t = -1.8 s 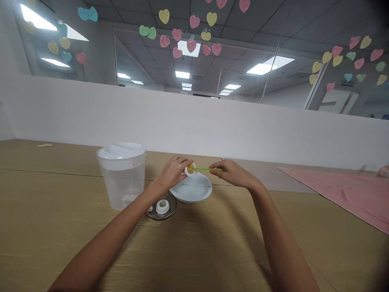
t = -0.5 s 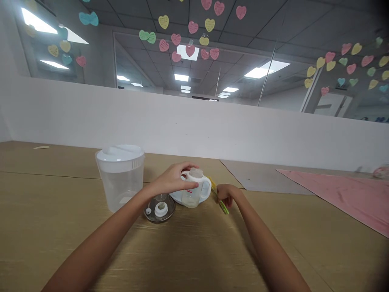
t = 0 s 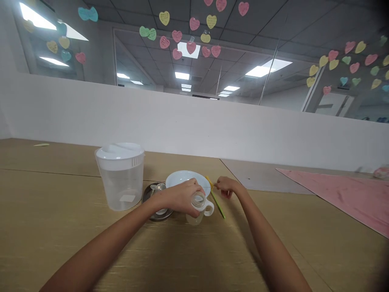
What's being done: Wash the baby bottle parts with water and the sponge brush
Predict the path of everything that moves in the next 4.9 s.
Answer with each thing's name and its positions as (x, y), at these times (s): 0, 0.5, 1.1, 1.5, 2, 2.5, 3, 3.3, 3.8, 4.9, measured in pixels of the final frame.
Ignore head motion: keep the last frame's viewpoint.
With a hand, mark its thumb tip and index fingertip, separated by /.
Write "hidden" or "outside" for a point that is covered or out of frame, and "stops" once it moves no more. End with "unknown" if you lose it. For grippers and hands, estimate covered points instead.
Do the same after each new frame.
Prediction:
clear baby bottle with white handles: (196, 209) (191, 214) stops
thin wire straw brush: (191, 178) (191, 178) (200, 180) (204, 182) (192, 172) (196, 164) hidden (204, 139) (200, 144) (192, 156)
clear weighted straw with round disc: (148, 207) (148, 207) (148, 207) (148, 207) (148, 207) (148, 202) (187, 176) (187, 176) (185, 177) (185, 180)
left hand: (198, 216)/(204, 199) (195, 218)/(197, 203) (192, 207)/(198, 192) (195, 213)/(203, 199) (156, 192)/(152, 196) (156, 184)/(159, 187) (182, 176)/(183, 176) (186, 175)/(186, 176) (183, 175)/(186, 178) (185, 179)/(187, 183)
right hand: (214, 188)/(218, 193) (206, 187)/(213, 189) (204, 171)/(207, 173) (202, 167)/(207, 171) (198, 167)/(198, 176) (198, 167)/(195, 168) (226, 161)/(215, 159) (220, 172)/(208, 167) (224, 176)/(211, 169) (217, 182)/(203, 178)

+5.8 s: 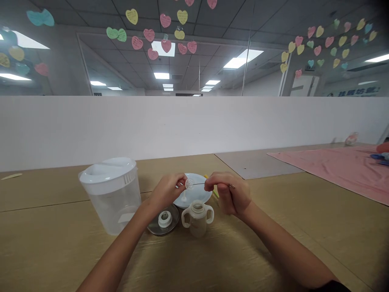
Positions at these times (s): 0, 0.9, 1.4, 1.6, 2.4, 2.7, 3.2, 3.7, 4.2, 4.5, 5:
thin wire straw brush: (201, 184) (200, 182) (201, 182) (200, 182) (196, 171) (194, 172) (195, 171) (201, 169) (207, 165) (206, 164) (200, 164)
clear weighted straw with round disc: (187, 187) (191, 185) (196, 183) (198, 182) (190, 175) (191, 176) (192, 176) (195, 175) (195, 174) (190, 172) (188, 190)
left hand: (186, 184)/(188, 187) (191, 184)/(193, 187) (193, 182)/(196, 187) (197, 181)/(200, 186) (191, 177)/(196, 175) (192, 176)/(197, 175) (193, 177)/(198, 175) (192, 177)/(195, 175) (192, 177)/(195, 175) (186, 173)/(188, 172) (185, 189)/(187, 189)
right hand: (220, 186)/(206, 186) (218, 185)/(204, 186) (216, 183)/(205, 189) (215, 181)/(205, 189) (207, 169)/(197, 158) (202, 173)/(190, 163) (199, 173)/(190, 164) (210, 165)/(202, 164) (219, 162)/(233, 165) (222, 162)/(239, 171) (210, 158)/(208, 158)

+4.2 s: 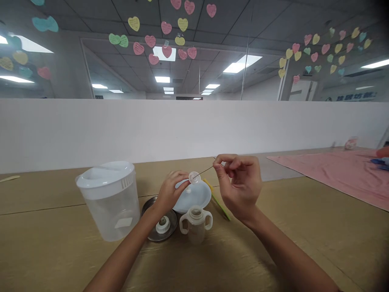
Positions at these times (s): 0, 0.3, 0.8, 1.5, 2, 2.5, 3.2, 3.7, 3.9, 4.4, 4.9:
thin wire straw brush: (205, 170) (204, 170) (198, 168) (186, 197) stops
clear weighted straw with round disc: (194, 178) (188, 177) (186, 195) (188, 174) (195, 182) (202, 193) (201, 193) (201, 190) (199, 201) (197, 214) (197, 214)
white collar ring with nipple: (162, 225) (162, 225) (162, 225) (162, 225) (162, 225) (163, 225) (168, 209) (170, 203) (172, 200) (181, 195) (189, 186)
left hand: (190, 182)/(194, 180) (185, 178)/(187, 176) (184, 193)/(186, 194) (187, 177)/(188, 176) (191, 197)/(190, 193) (162, 222)/(162, 215) (164, 201)/(164, 204) (166, 194)/(167, 198) (166, 192)/(167, 195) (176, 187)/(176, 189) (181, 186)/(181, 186)
right hand: (217, 167)/(231, 171) (220, 168)/(237, 177) (209, 163)/(207, 163) (199, 164)/(192, 164) (186, 180)/(186, 181) (193, 178)/(191, 179) (195, 175)/(193, 176) (198, 173)/(195, 175) (194, 180)/(193, 181) (190, 212)/(177, 181) (189, 199)/(179, 179)

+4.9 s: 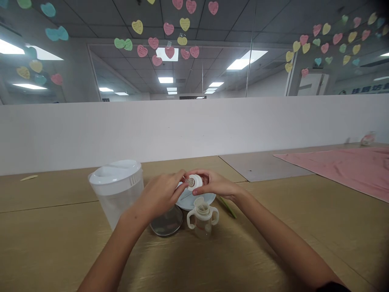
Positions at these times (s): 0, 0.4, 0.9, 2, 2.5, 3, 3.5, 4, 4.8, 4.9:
white collar ring with nipple: (194, 182) (196, 181) (200, 183) (197, 179) (203, 178) (200, 199) (205, 206) stops
left hand: (187, 183)/(186, 183) (193, 183)/(190, 180) (191, 181)/(194, 185) (193, 184)/(185, 184) (190, 184)/(185, 170) (201, 223)/(189, 198) (202, 223)/(194, 202) (201, 224)/(196, 205) stops
right hand: (194, 195)/(184, 177) (196, 194)/(187, 175) (203, 198)/(189, 178) (194, 194)/(189, 170) (197, 187)/(195, 176) (200, 211)/(198, 197) (205, 206)/(203, 200) (194, 202)/(213, 199) (199, 197)/(197, 194) (201, 204)/(196, 197)

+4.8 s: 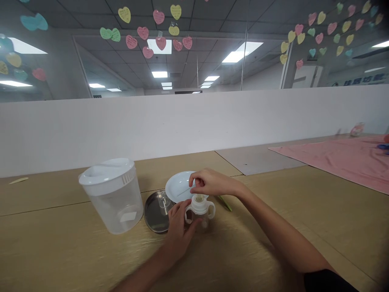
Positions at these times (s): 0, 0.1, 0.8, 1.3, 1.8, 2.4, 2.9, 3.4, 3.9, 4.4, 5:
clear dome bottle cap: (164, 201) (164, 201) (164, 201) (164, 201) (162, 197) (163, 187) (194, 181) (198, 196) stops
left hand: (197, 218)/(192, 201) (197, 218)/(192, 201) (195, 218)/(189, 199) (196, 219)/(189, 199) (166, 197)/(163, 186) (172, 189)/(158, 180) (198, 212)/(181, 183) (206, 221)/(196, 203) (205, 225)/(194, 201) (203, 222)/(197, 202) (202, 221)/(193, 199)
right hand: (194, 193)/(192, 190) (196, 199)/(191, 193) (194, 212)/(189, 196) (190, 210)/(191, 196) (191, 214)/(190, 196) (188, 215)/(184, 184) (196, 192)/(188, 175) (205, 210)/(193, 194) (207, 210)/(192, 196) (208, 209)/(192, 195) (204, 213)/(194, 194)

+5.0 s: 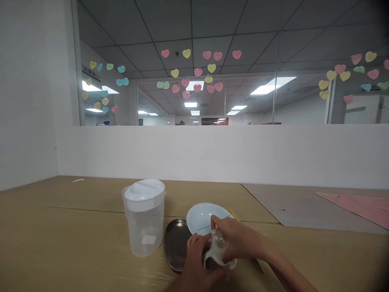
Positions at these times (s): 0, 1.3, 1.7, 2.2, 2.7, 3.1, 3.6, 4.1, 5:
white collar ring with nipple: (218, 251) (218, 251) (218, 251) (218, 251) (218, 251) (218, 251) (218, 251) (220, 250) (221, 218)
clear dome bottle cap: (219, 240) (218, 238) (218, 237) (220, 236) (221, 222) (219, 220) (217, 224) (215, 225) (213, 225)
right hand: (228, 263)/(217, 235) (222, 257)/(208, 235) (223, 256)/(208, 227) (225, 257)/(215, 229) (223, 243)/(215, 216) (220, 232)/(213, 207) (214, 217)/(212, 226) (228, 263)/(209, 250) (224, 204)/(218, 200)

